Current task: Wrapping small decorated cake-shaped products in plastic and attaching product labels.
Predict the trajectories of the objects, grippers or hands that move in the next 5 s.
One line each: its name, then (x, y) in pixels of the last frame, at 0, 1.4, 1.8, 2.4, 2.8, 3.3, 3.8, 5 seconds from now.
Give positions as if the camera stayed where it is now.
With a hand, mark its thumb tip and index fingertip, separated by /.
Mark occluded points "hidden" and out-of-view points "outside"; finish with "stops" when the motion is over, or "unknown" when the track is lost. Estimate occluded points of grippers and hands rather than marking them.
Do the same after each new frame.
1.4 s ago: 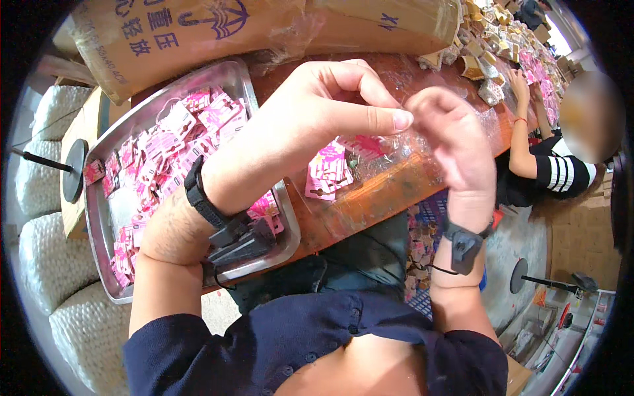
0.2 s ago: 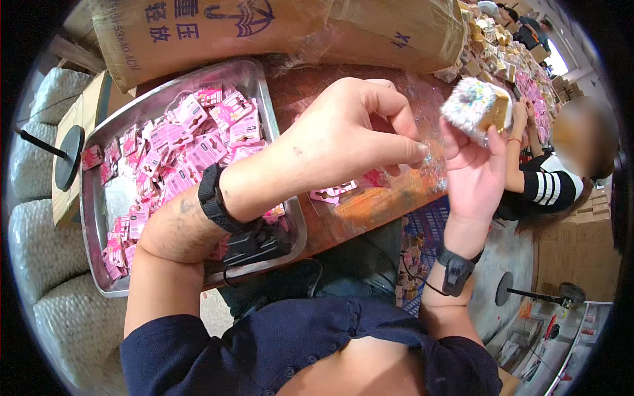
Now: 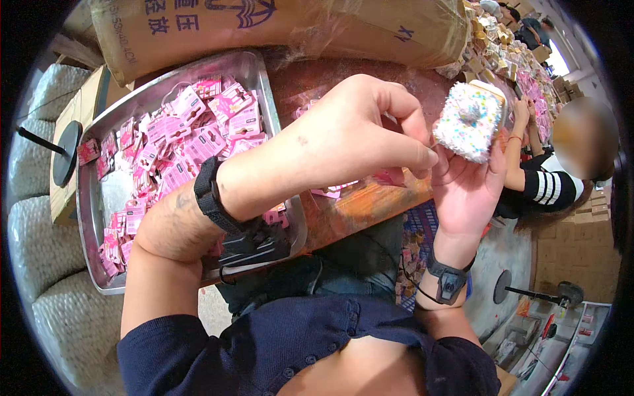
sprinkled gingerbread house ornament: (471, 121) (464, 124) (475, 129) (465, 120) (472, 120) (460, 123) (488, 187) hidden
pink hang tag: (388, 177) (385, 194) (388, 210) (379, 196) (380, 188) (421, 198) (441, 203) hidden
left hand: (430, 165)/(416, 160) (427, 173)/(413, 175) (433, 169)/(426, 171) (438, 162)/(427, 167) (438, 159)/(426, 160) (438, 172)/(432, 103) (359, 98)/(326, 93) (367, 80)/(360, 82)
right hand: (498, 145)/(474, 108) (505, 155)/(466, 116) (518, 173)/(490, 119) (515, 156)/(470, 111) (515, 158)/(482, 113) (499, 149)/(472, 115) (505, 201)/(503, 176) (418, 119)/(416, 114)

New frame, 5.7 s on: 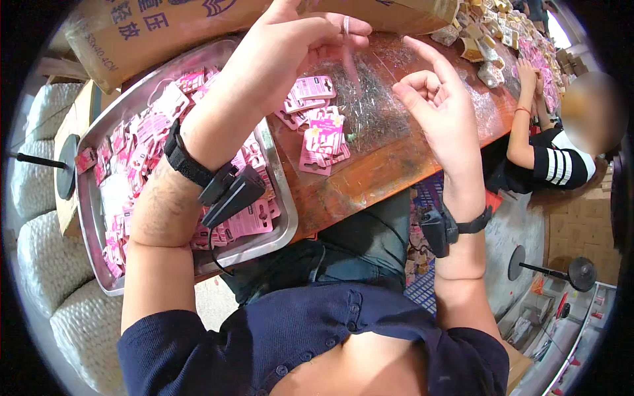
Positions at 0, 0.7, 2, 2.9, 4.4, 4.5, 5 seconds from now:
pink hang tag: (350, 64) (350, 89) (353, 96) (370, 116) (376, 155) (374, 149) (353, 86)
left hand: (336, 16)/(337, 0) (374, 67)/(372, 34) (387, 73)/(386, 45) (401, 72)/(405, 73) (409, 126)/(407, 131) (408, 119)/(405, 123) (350, 39)/(350, 46)
right hand: (399, 85)/(402, 54) (406, 85)/(407, 41) (408, 67)/(427, 28) (404, 86)/(423, 43) (406, 130)/(421, 117) (425, 112)/(441, 99) (422, 33)/(415, 19)

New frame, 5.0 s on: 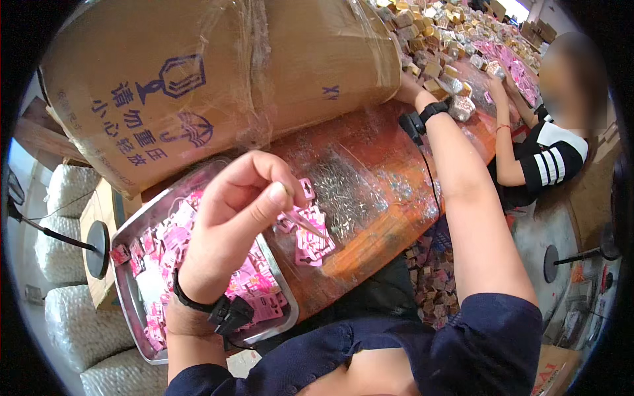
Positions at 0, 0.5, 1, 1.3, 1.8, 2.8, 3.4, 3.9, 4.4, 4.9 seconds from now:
sprinkled gingerbread house ornament: hidden hidden (422, 153) (431, 199) (442, 240) (435, 268) (402, 299) (494, 242) hidden hidden
gingerbread house ornament: hidden (417, 109) (402, 134) stops
pink hang tag: (302, 224) (320, 218) (328, 217) hidden hidden hidden (341, 334) (490, 214) hidden hidden
left hand: (292, 188)/(297, 188) (313, 177)/(317, 175) (328, 174)/(335, 177) (349, 207)/(346, 200) (355, 253)/(361, 250) (375, 255)/(386, 243) (350, 326)/(348, 256) (226, 330)/(224, 320) (292, 216)/(304, 197) (326, 232)/(323, 187)
right hand: (403, 86)/(393, 74) (414, 119)/(424, 93) (422, 172)/(434, 141) (426, 245)/(439, 171) (415, 284)/(450, 201) (451, 282)/(478, 262) (399, 313)/(421, 275) (498, 235)/(521, 226) (344, 188)/(354, 178) (363, 195)/(364, 192)

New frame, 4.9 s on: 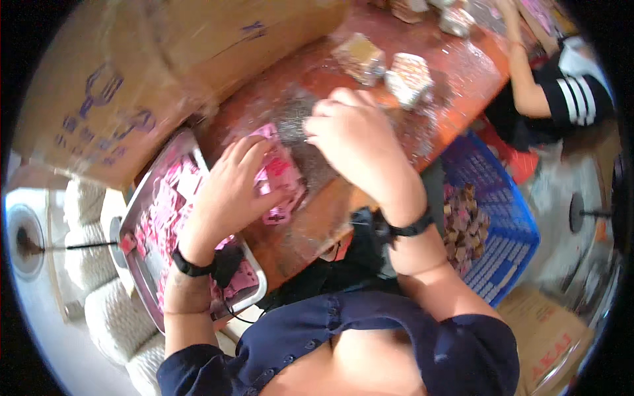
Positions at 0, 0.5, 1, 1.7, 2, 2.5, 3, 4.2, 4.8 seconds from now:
pink hang tag: hidden (260, 138) (247, 139) (248, 136) (254, 127) (255, 137) (260, 131) (269, 157) (292, 162)
pink hang tag: hidden hidden hidden hidden hidden hidden hidden (254, 152) (267, 148)
left hand: (281, 190)/(267, 142) (269, 162)/(246, 109) (221, 135)/(250, 105) (227, 130)/(256, 107) (243, 135)/(261, 108) (253, 160)/(258, 109) (256, 149)/(255, 101) (245, 153)/(289, 133) (247, 137)/(267, 123)
right hand: (313, 139)/(315, 135) (316, 129)/(312, 121) (320, 127)/(316, 119) (332, 123)/(331, 118) (336, 123)/(336, 115) (315, 131)/(312, 123) (320, 158)/(313, 151) (311, 129)/(299, 129) (324, 108)/(316, 109)

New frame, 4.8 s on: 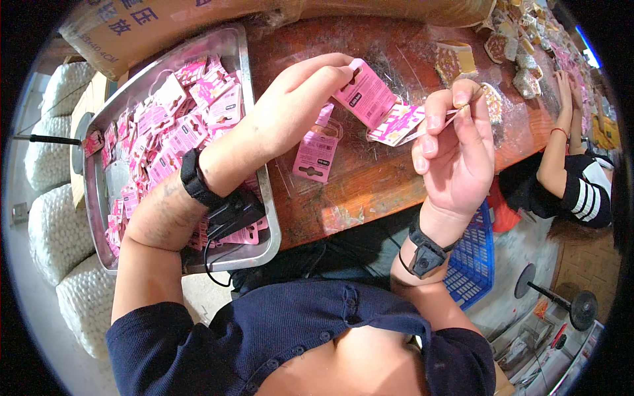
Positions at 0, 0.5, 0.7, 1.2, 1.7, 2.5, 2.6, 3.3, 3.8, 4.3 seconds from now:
sprinkled gingerbread house ornament: (492, 103) (492, 103) (492, 103) (492, 103) (492, 103) (492, 103) (492, 103) (493, 98) (493, 96) (418, 63)
pink hang tag: (398, 126) (371, 125) (382, 123) (399, 105) (399, 94) (359, 152) (360, 149) (367, 139) (355, 137) (358, 129)
pink hang tag: (365, 94) (359, 76) (345, 59) (327, 69) (327, 69) (327, 69) (327, 69) hidden hidden hidden
left hand: (349, 70)/(361, 69) (366, 89)/(362, 84) (358, 74)/(356, 71) (360, 74)/(359, 35) (362, 95)/(366, 93) (374, 120)/(378, 127) (375, 122)/(380, 128) (376, 127)/(381, 124) (371, 121)/(371, 119) (375, 108)/(374, 106)
right hand: (469, 103)/(457, 96) (420, 136)/(415, 129) (446, 139)/(443, 130) (466, 117)/(459, 107) (374, 128)/(379, 113) (382, 127)/(393, 117) (383, 121)/(395, 116) (420, 109)/(434, 90) (498, 103)/(509, 93) (436, 96)/(449, 51)

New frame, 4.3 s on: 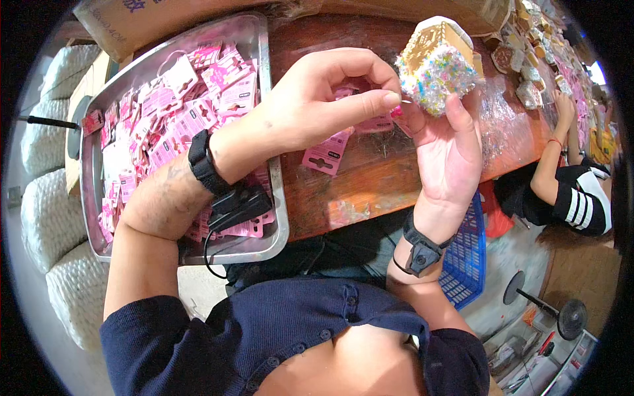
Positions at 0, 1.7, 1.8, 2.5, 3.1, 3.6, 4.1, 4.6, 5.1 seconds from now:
sprinkled gingerbread house ornament: (438, 65) (445, 81) (445, 81) (451, 93) (446, 86) (443, 89) (436, 82) (434, 80) (450, 84)
pink hang tag: (374, 123) (365, 113) (366, 113) (363, 118) (359, 120) (360, 120) (371, 124) (387, 133) (399, 138)
left hand: (393, 104)/(391, 102) (387, 87)/(385, 85) (387, 87)/(384, 86) (391, 94)/(389, 97) (390, 90)/(385, 96) (388, 86)/(382, 92) (391, 105)/(385, 61) (401, 110)/(395, 64) (395, 110)/(398, 64)
right hand: (450, 98)/(461, 57) (413, 101)/(492, 84) (412, 101)/(492, 84) (410, 118)/(499, 85) (408, 106)/(497, 90) (398, 107)/(500, 99) (405, 109)/(488, 82) (440, 100)/(469, 69) (471, 111)/(470, 71)

